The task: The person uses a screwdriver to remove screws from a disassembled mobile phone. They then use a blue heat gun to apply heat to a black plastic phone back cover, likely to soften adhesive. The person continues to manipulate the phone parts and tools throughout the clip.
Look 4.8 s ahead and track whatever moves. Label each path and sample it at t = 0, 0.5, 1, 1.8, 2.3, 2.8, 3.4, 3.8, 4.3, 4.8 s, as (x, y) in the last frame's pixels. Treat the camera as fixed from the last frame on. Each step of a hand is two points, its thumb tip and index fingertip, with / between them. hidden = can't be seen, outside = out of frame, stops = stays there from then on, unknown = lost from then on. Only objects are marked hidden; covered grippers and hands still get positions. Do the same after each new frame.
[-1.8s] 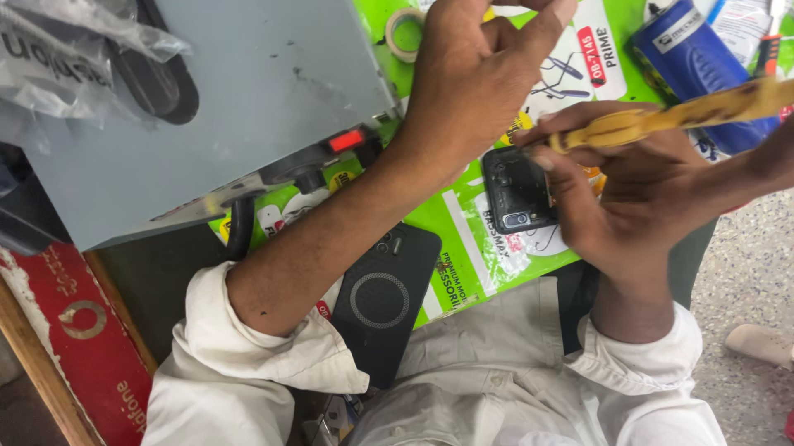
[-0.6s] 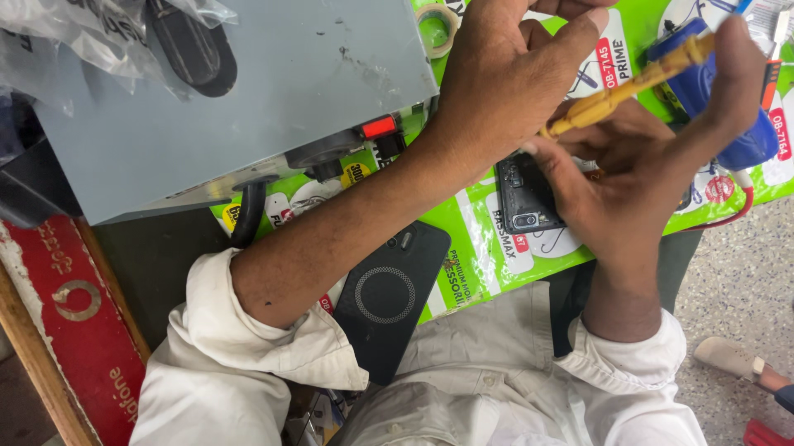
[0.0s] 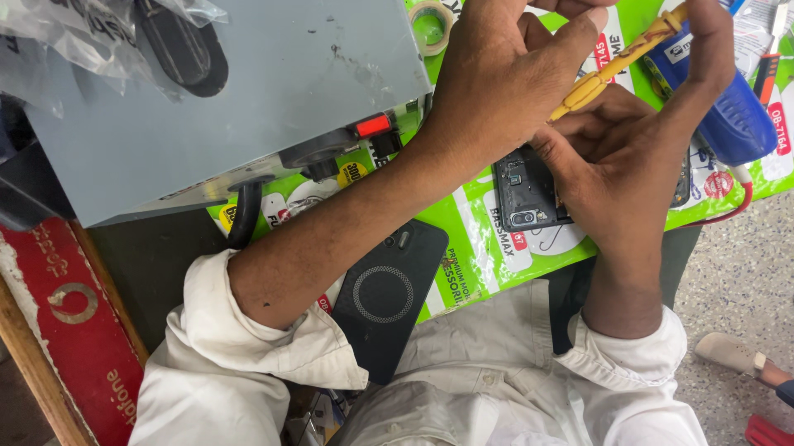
yellow screwdriver: (610, 71) (596, 106) (571, 174) (582, 170) (563, 194) (574, 200) (537, 171) (558, 181) (569, 183) (541, 211)
left hand: (600, 21)/(588, 10) (594, 17)/(581, 7) (597, 7)/outside (600, 9)/(586, 3) (581, 49)/(590, 26) (566, 105)/(572, 92) (600, 7)/(594, 3) (617, 3)/(628, 13) (626, 14)/(638, 32) (624, 14)/(624, 13)
right hand: (539, 135)/(708, 41) (524, 151)/(658, 86) (547, 191)/(622, 171) (581, 194)/(680, 176) (542, 191)/(618, 218) (503, 212)/(592, 198) (541, 177)/(573, 168) (546, 192)/(596, 187) (527, 199)/(600, 199) (493, 209)/(524, 217)

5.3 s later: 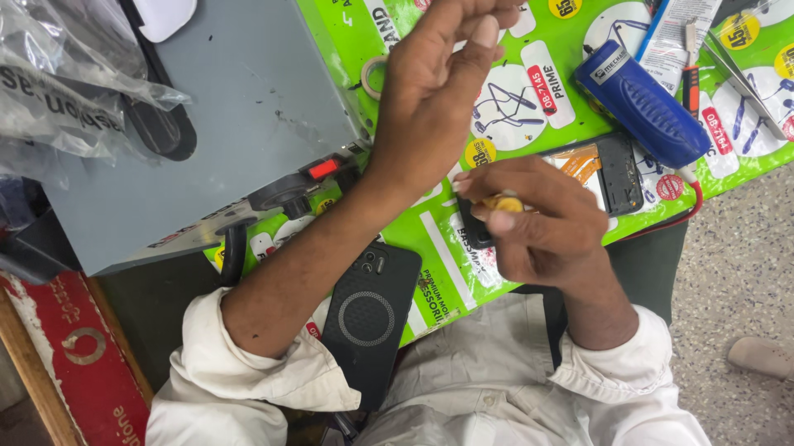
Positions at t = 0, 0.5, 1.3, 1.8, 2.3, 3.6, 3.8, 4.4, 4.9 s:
yellow screwdriver: (500, 204) (501, 201) (511, 185) (525, 188) (725, 97) (704, 88) (698, 89) (696, 94) (698, 96)
left hand: (494, 36)/(516, 21) (461, 66)/(480, 33) (474, 58)/(484, 68) (477, 60)/(482, 45) (459, 97)/(467, 34) (457, 99)/(464, 92) (457, 100)/(461, 88) (464, 98)/(479, 47) (462, 108)/(460, 108)
right hand: (478, 207)/(483, 209) (470, 207)/(482, 200) (485, 199)/(540, 175) (499, 186)/(568, 166) (771, 102)/(735, 89) (757, 82)/(719, 76) (751, 84)/(718, 70) (750, 86)/(713, 81) (753, 80)/(710, 87)

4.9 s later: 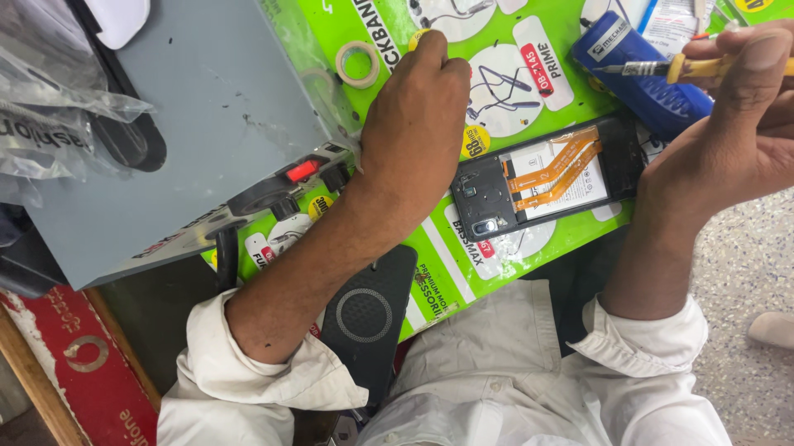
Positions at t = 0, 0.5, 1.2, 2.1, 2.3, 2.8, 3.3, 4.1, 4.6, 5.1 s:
yellow screwdriver: (707, 68) (704, 68) (700, 69) (685, 93) (704, 95) (696, 84) (686, 90) (560, 188) (528, 201) (481, 250)
left hand: (453, 95)/(451, 95) (445, 94)/(449, 78) (446, 95)/(449, 77) (517, 90)/(518, 79) (523, 92)/(528, 82) (531, 102)/(542, 92) (531, 104)/(541, 92) (532, 136)/(519, 101) (525, 153)/(524, 115) (525, 151)/(525, 116)
right hand: (768, 48)/(721, 58) (764, 48)/(722, 60) (765, 48)/(717, 57) (724, 73)/(712, 72) (691, 73)/(699, 71) (673, 66)/(703, 64) (649, 81)/(729, 65) (508, 211)/(615, 145) (484, 232)/(557, 166) (480, 260)/(463, 227)

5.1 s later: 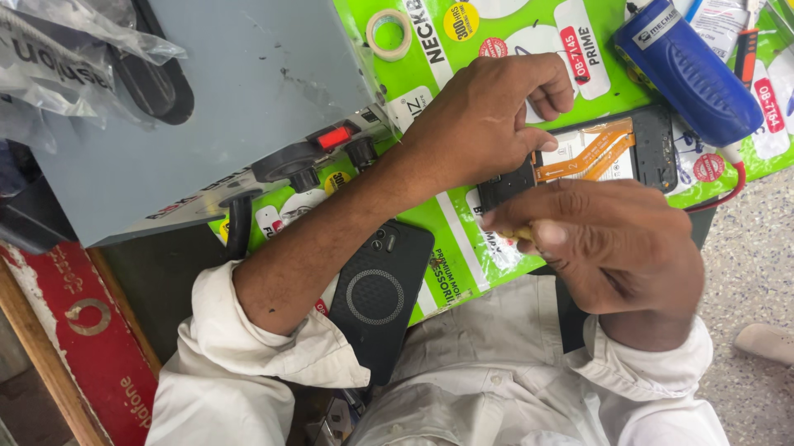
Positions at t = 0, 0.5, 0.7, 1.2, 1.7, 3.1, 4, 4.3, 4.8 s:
yellow screwdriver: (521, 232) (547, 243) (553, 239) (528, 237) (532, 235) (538, 246) (622, 15) (574, 25) (574, 25)
left hand: (553, 140)/(558, 103) (554, 142)/(557, 105) (555, 142)/(556, 103) (554, 144)/(554, 104) (554, 141)/(554, 102) (544, 146)/(550, 105) (513, 10)/(503, 11) outside/(489, 13) (522, 5)/(515, 38)
right hand: (511, 244)/(514, 203) (531, 271)/(585, 245) (534, 266)/(585, 242) (515, 261)/(561, 232) (518, 270)/(568, 239) (524, 258)/(517, 246) (556, 74)/outside (690, 46)/(696, 60) outside

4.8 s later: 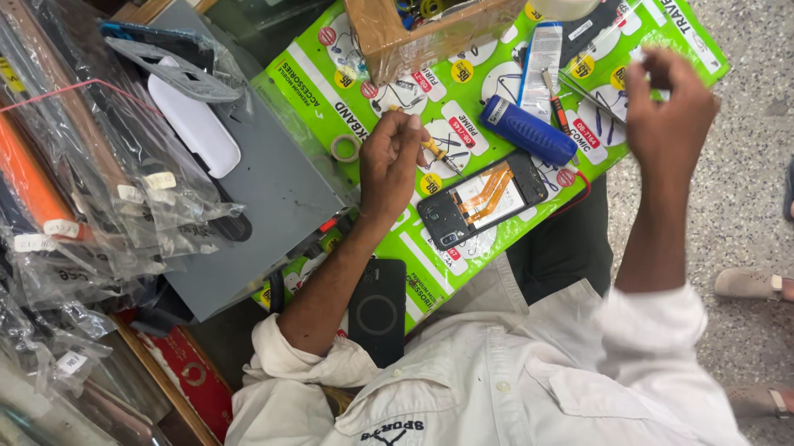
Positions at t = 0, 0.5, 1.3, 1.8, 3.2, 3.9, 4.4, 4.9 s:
blue handheld electric tool: (528, 131) (528, 131) (528, 131) (528, 131) (597, 154) (501, 206) (588, 187) (488, 181)
black and clear phone back cover: (588, 30) (591, 35) (529, 120) (516, 143) (477, 122) (497, 147) (442, 139) (449, 153)
left hand: (417, 120)/(420, 135) (432, 126)/(430, 142) (448, 146)/(476, 133) (461, 166)/(445, 114) (450, 145)/(451, 134) (460, 169)/(456, 153) (421, 133)/(387, 98) (493, 184)/(474, 138)
right hand: (627, 59)/(635, 39) outside (553, 183)/(567, 206) (593, 150)/(601, 155) (624, 155)/(585, 129) (506, 198)/(481, 186) (625, 169)/(572, 151) (499, 187)/(507, 127)

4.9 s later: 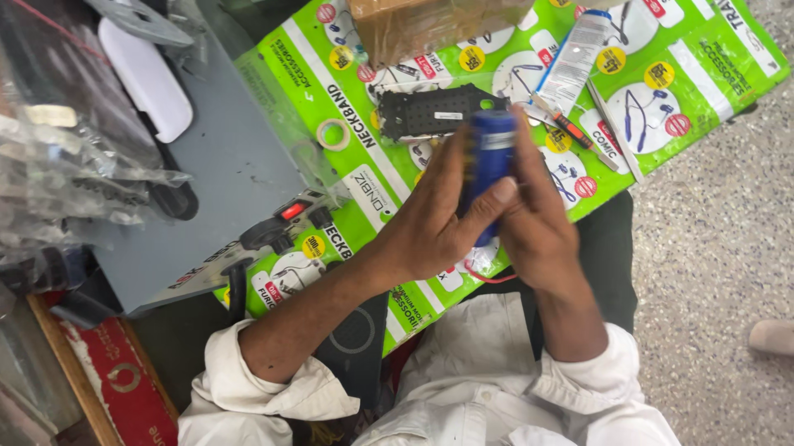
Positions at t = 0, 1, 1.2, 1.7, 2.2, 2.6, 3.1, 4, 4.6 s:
blue handheld electric tool: (489, 173) (387, 149) (399, 148) (473, 180) (484, 195) (482, 197) (488, 202) (487, 203) (486, 196)
orange and black handled blade tool: (567, 125) (612, 119) (603, 124) (553, 156) (551, 190) (548, 196) (535, 202) (521, 182) (519, 181)
left hand: (496, 179)/(478, 126) (349, 93)/(399, 79) (382, 101)/(400, 58) (497, 182)/(485, 110) (498, 212)/(515, 157) (507, 217)/(520, 158) (522, 221)/(520, 159) (523, 218)/(501, 150) (521, 213)/(491, 147)
right hand: (503, 185)/(518, 117) (612, 137)/(611, 126) (604, 143)/(592, 135) (561, 172)/(538, 152) (558, 203)/(567, 184) (555, 209)/(563, 188) (545, 214)/(545, 182) (532, 209)/(534, 180) (526, 210)/(530, 177)

